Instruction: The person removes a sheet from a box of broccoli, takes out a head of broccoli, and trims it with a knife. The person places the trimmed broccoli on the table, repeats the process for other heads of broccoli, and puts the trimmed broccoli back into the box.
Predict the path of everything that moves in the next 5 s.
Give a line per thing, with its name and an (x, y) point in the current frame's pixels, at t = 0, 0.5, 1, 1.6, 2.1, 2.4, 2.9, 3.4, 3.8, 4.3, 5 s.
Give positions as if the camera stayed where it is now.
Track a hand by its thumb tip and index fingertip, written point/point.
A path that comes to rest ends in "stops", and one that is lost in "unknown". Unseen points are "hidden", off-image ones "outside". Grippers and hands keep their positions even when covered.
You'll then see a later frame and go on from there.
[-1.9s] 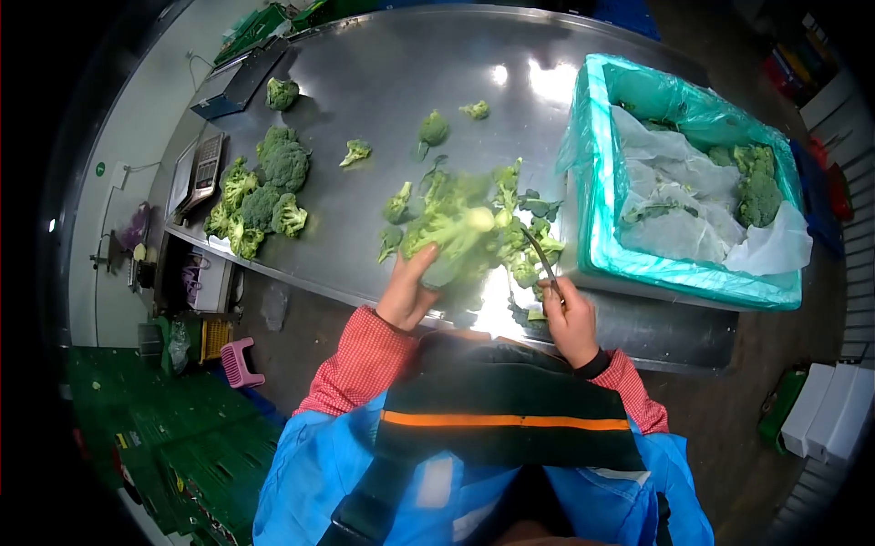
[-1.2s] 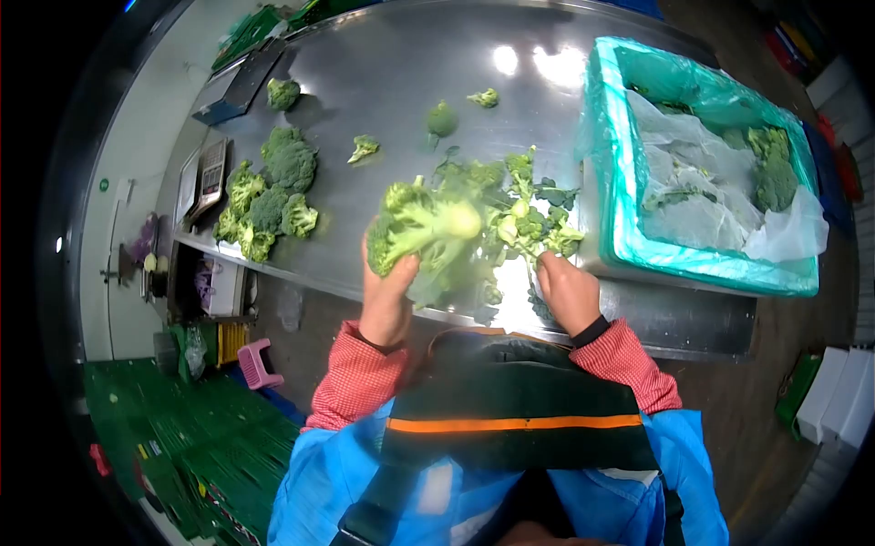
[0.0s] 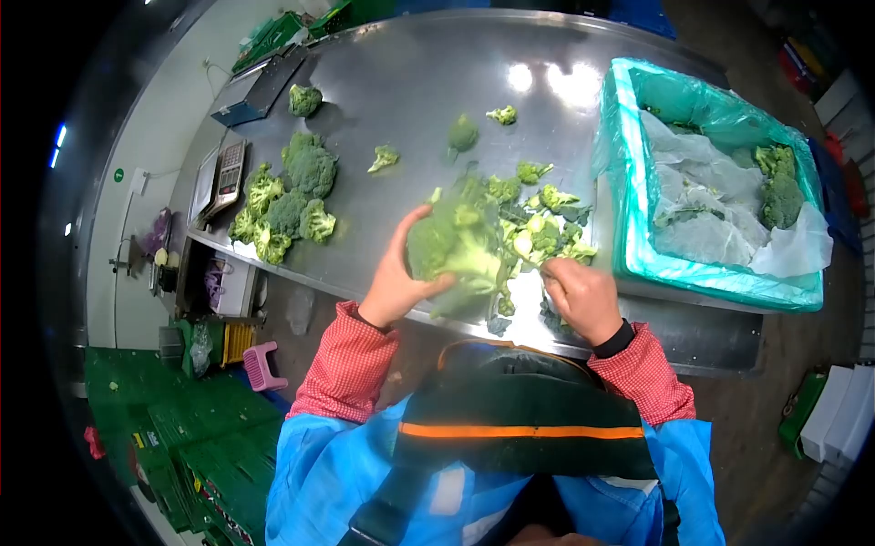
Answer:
curved knife: hidden hidden (515, 263) (527, 259) (538, 255) (545, 253) (532, 263) (542, 234) (512, 234) (489, 232) (473, 222)
broccoli head: (454, 246) (496, 283) (491, 289) (484, 297) (481, 282) (487, 291) (470, 296) (368, 226) (336, 221) (311, 214) (340, 216)
left hand: (453, 279)/(424, 209) (453, 275)/(477, 239) (451, 282)/(470, 257) (452, 294)/(465, 266) (459, 284)/(463, 251) (487, 309)/(483, 250) (487, 321)/(488, 256) (417, 256)/(401, 202) (354, 237)/(377, 212) (325, 216)/(359, 199) (341, 218)/(382, 211)
right hand: (551, 280)/(549, 271) (561, 268)/(564, 273) (540, 281)/(546, 272) (533, 289)/(540, 281) (543, 293)/(542, 280) (533, 283)/(548, 246) (522, 284)/(524, 267) (523, 271)/(528, 271) (496, 269)/(499, 268) (476, 267)/(480, 265) (462, 257)/(465, 253)

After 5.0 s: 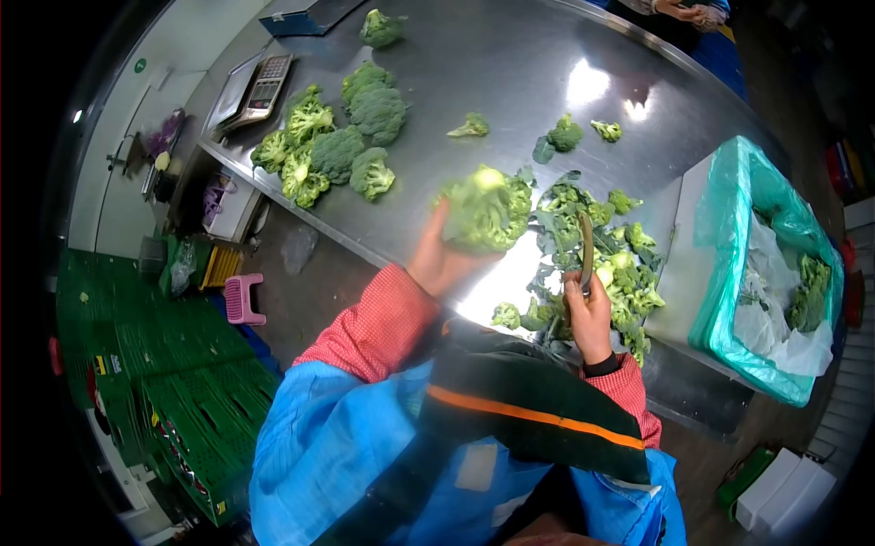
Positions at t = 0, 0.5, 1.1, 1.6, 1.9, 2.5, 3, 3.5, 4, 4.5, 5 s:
curved knife: (587, 250) (618, 227) (601, 245) (563, 281) hidden hidden hidden hidden hidden hidden (661, 306)
broccoli head: (484, 212) (544, 247) (515, 251) (509, 251) (491, 247) (336, 115) (336, 100) stops
broccoli head: (807, 307) (807, 307) (807, 307) (807, 307) (807, 307) (807, 307) (807, 307) (807, 307) (813, 316) (810, 258) (624, 230)
left hand: (440, 194)/(484, 199) (488, 234)/(541, 220) (493, 237)/(515, 233) (487, 234)/(517, 240) (468, 223)/(500, 225) (305, 124)/(322, 136) (753, 200)/(745, 178) (798, 318)/(825, 324) (803, 307)/(813, 334) (816, 267)/(821, 230) (634, 228)/(619, 210)
right hand: (567, 282)/(566, 277) (595, 258)/(590, 239) (595, 281)/(592, 271) (584, 305)/(593, 298) (614, 294)/(617, 286) (573, 316)/(577, 310) (624, 358)/(628, 352) (665, 387)/(663, 380) (681, 395)/(679, 382) (658, 394)/(660, 386) (643, 342)/(649, 333)

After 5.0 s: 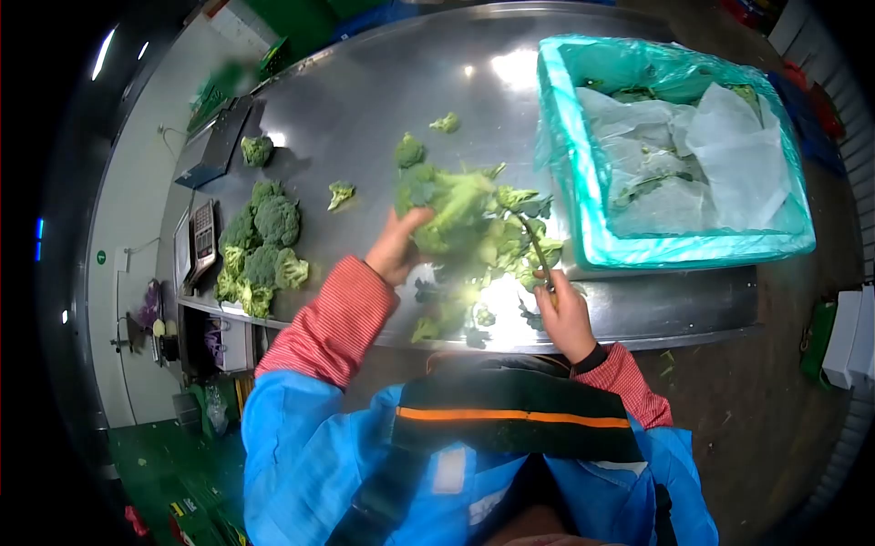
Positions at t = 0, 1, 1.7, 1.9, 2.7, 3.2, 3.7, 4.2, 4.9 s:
curved knife: (537, 250) (512, 220) (458, 239) (470, 246) (482, 212) (473, 243) (457, 244) (440, 245) (467, 244)
broccoli head: (446, 209) (426, 246) (386, 249) (378, 249) (428, 258) (411, 256) (406, 258) (411, 267) (416, 256)
left hand: (431, 207)/(432, 196) (421, 269)/(424, 242) (361, 266)/(369, 238) (332, 257)/(370, 242) (391, 282)/(403, 247) (407, 266)/(382, 223) (392, 270)/(374, 221) (389, 263)/(384, 225) (429, 305)/(380, 233)
right hand: (536, 294)/(542, 282) (511, 248)/(521, 247) (473, 273)/(479, 269) (474, 277)/(481, 273) (472, 238)/(476, 244) (481, 274)/(485, 280) (501, 281)/(503, 283) (432, 287)/(440, 256) (463, 250)/(448, 274)

